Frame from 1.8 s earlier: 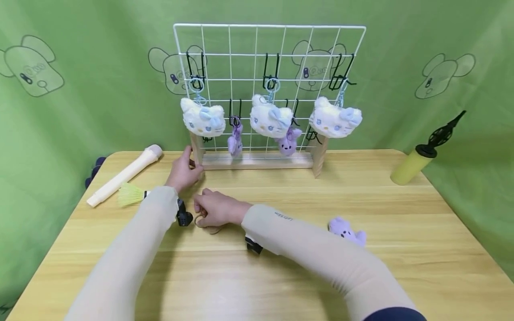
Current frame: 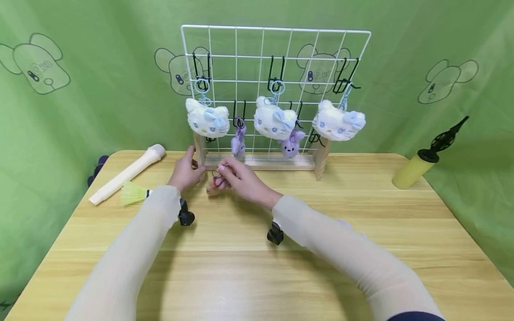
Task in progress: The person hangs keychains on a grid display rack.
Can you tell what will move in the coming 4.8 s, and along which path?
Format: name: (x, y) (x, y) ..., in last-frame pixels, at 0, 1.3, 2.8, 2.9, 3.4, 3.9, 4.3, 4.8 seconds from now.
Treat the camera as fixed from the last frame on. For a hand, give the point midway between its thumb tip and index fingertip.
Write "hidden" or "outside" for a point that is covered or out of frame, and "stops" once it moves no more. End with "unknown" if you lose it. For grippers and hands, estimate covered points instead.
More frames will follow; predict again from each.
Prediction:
brown plush animal keychain: (214, 186) (209, 166) (211, 161) stops
right hand: (231, 171) (227, 141) (232, 153) (235, 159) (296, 195) (343, 232) (346, 251) (348, 252)

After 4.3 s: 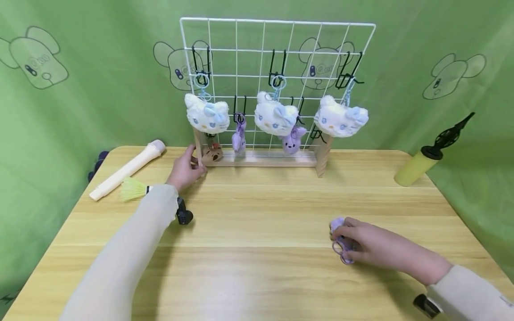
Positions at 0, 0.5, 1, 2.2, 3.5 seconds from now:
purple plush bunny keychain: (342, 235) (339, 236) (342, 232) (321, 178) (311, 161)
right hand: (347, 249) (349, 250) (354, 217) (345, 158) (335, 142)

